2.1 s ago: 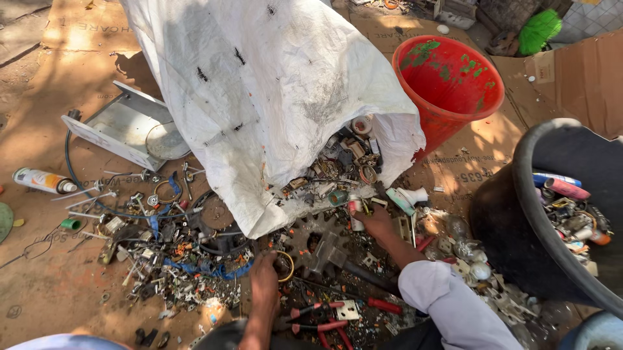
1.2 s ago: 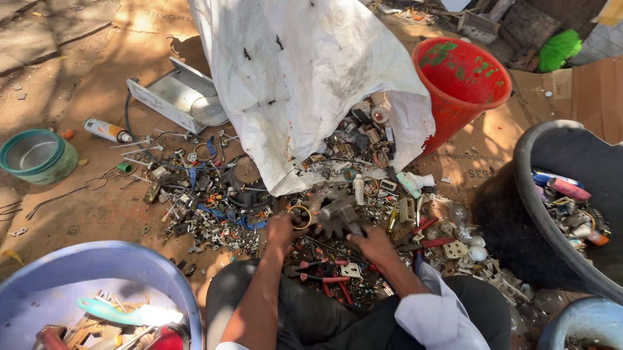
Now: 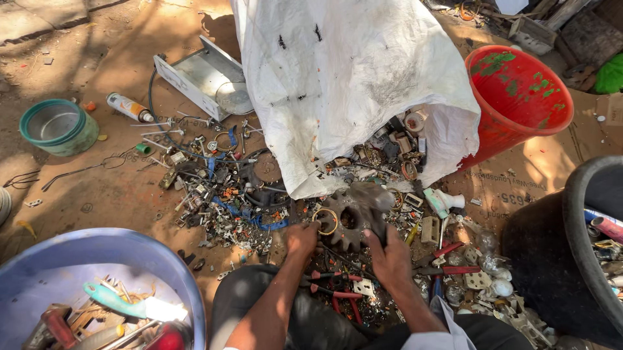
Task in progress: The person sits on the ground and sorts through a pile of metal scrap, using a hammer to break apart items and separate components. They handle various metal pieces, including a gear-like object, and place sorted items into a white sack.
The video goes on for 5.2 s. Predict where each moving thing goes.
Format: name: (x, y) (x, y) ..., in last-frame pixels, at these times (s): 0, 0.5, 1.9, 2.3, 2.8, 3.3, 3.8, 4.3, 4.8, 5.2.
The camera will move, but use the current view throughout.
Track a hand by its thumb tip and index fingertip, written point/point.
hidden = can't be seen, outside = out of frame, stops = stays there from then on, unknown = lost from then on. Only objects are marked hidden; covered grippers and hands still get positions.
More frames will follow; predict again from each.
hammer: (373, 216) (363, 224) (363, 235) (358, 229) (411, 263) (438, 249) (358, 228) (356, 236) (398, 249) (358, 229)
left hand: (318, 223)/(316, 226) (321, 225)/(317, 229) (324, 223)/(322, 231) (330, 231)/(331, 241) (328, 231)/(323, 240) (329, 233)/(321, 234) (322, 219)/(317, 220) (322, 221)/(320, 217) (322, 222)/(321, 217) (326, 232)/(318, 234)
right hand: (368, 232)/(375, 234) (355, 243)/(360, 247) (359, 250)/(369, 255) (349, 246)/(354, 251) (385, 264)/(391, 250) (402, 255)/(388, 247) (356, 243)/(358, 251) (353, 250)/(363, 262) (376, 257)/(374, 250) (356, 245)/(360, 258)

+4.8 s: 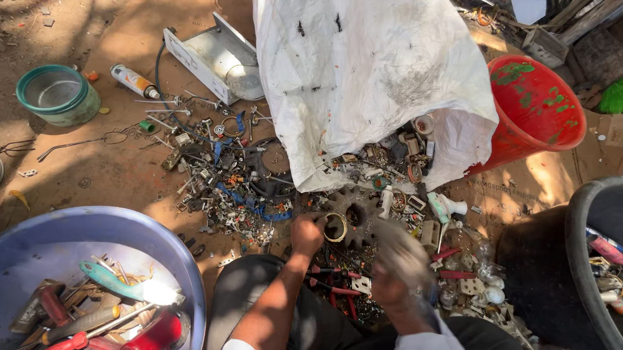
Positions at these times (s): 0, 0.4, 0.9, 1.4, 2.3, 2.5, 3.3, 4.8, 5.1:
hammer: (401, 255) (359, 230) (357, 235) (449, 287) (354, 228) (355, 226) (374, 222) (375, 256) (377, 262)
brass-coloured ring: (334, 227) (334, 224) (332, 228) (335, 228) (336, 225) (333, 218) (335, 222) (334, 217) (351, 257)
left hand: (325, 220)/(324, 215) (326, 230)/(318, 232) (324, 224)/(320, 222) (321, 228)/(322, 218) (325, 219)/(317, 224) (329, 226)/(328, 229) (327, 230)/(323, 232) (322, 220)/(320, 208) (341, 248)/(343, 234)
right hand: (382, 262)/(379, 254) (357, 246)/(359, 260) (355, 252)/(364, 262) (408, 287)/(403, 264) (351, 247)/(361, 258) (352, 242)/(355, 255) (370, 241)/(374, 250) (365, 253)/(359, 267) (371, 257)/(372, 247)

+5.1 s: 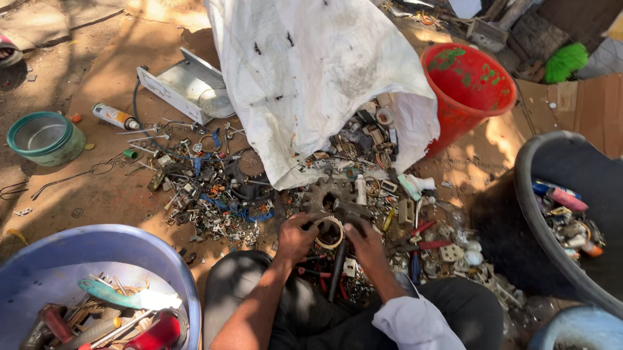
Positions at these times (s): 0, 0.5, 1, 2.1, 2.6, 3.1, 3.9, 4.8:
brass-coloured ring: (328, 233) (327, 253) (326, 257) (321, 249) (320, 251) (326, 244) (330, 238) (328, 237)
left hand: (316, 226)/(317, 213) (331, 250)/(334, 251) (338, 261)/(336, 257) (325, 243)/(327, 250) (320, 240)/(326, 246) (319, 242)/(324, 246) (328, 247)/(334, 250) (339, 261)/(344, 261)
right hand: (347, 231)/(349, 223) (348, 244)/(340, 247) (346, 248)/(340, 250) (341, 256)/(341, 250) (340, 257)/(340, 252) (346, 250)/(340, 252) (349, 249)/(342, 250) (344, 249)/(341, 255)

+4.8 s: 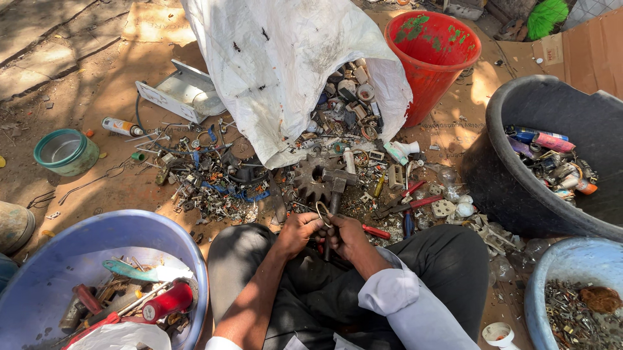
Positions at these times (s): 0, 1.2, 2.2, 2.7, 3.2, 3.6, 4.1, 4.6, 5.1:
hammer: (336, 196) (336, 196) (336, 196) (336, 196) (337, 204) (384, 190) (342, 158) (324, 172) (332, 174)
brass-coloured ring: (323, 214) (318, 212) (564, 150) stops
brass-coloured ring: hidden hidden hidden (321, 197) (303, 194) (299, 196) (300, 196) (301, 196) (303, 190)
left hand: (323, 221)/(329, 222) (308, 201)/(314, 201) (302, 193)/(296, 187) (306, 193)/(312, 197) (293, 194)/(297, 197) (291, 196)/(295, 200) (292, 195)/(296, 199) (291, 193)/(292, 197) (291, 188)/(291, 189)
right hand: (331, 214)/(329, 220) (332, 199)/(328, 200) (362, 156)/(365, 151) (334, 195)/(331, 195) (332, 194)/(328, 203) (347, 190)/(345, 182) (333, 178)/(329, 172) (325, 185)/(330, 189) (325, 193)/(333, 199)

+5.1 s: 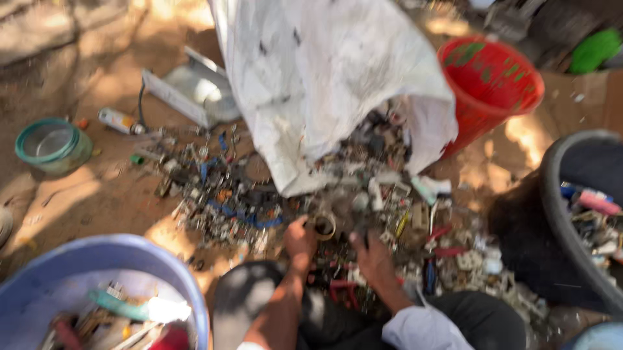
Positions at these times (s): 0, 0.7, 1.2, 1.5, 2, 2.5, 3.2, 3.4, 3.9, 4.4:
hammer: (359, 216) (359, 218) (339, 229) (362, 217) (344, 224) (344, 230) (404, 254) (349, 225) (358, 234) (431, 260)
right hand: (350, 239)/(357, 244) (356, 238)/(366, 241) (339, 246)/(351, 247) (356, 237)/(356, 238) (346, 241)/(351, 242) (345, 248)/(357, 249) (357, 250)/(361, 230) (347, 237)/(354, 240) (350, 250)/(354, 240) (384, 256)/(374, 247)

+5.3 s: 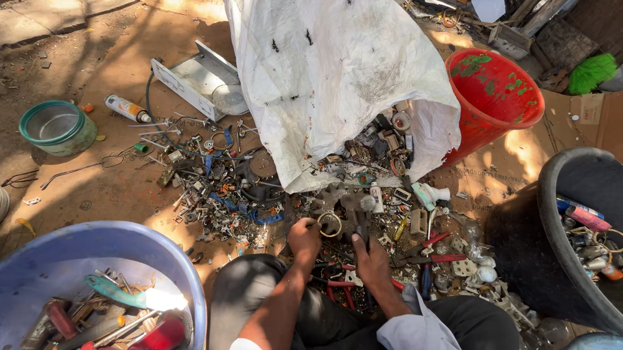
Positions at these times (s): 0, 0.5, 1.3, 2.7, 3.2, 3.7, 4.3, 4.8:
hammer: (360, 219) (351, 218) (356, 243) (361, 239) (361, 239) (360, 235) (410, 235) (367, 217)
brass-coloured ring: (329, 225) (328, 226) (320, 225) (585, 239) stops
small white bottle with red label: (377, 198) (377, 198) (377, 198) (377, 198) (390, 189) (320, 226) (324, 220) (325, 219)
left hand: (318, 225)/(316, 223) (314, 223)/(315, 220) (306, 219)/(302, 213) (334, 231)/(331, 229) (329, 219)/(326, 214) (313, 235)/(309, 221) (318, 235)/(314, 222) (320, 234)/(316, 221)
right hand: (356, 236)/(359, 247) (348, 238)/(359, 253) (358, 236)/(352, 252) (410, 214)/(412, 211) (383, 206)/(395, 201) (353, 256)/(364, 249) (381, 255)/(387, 239) (367, 239)/(369, 249)

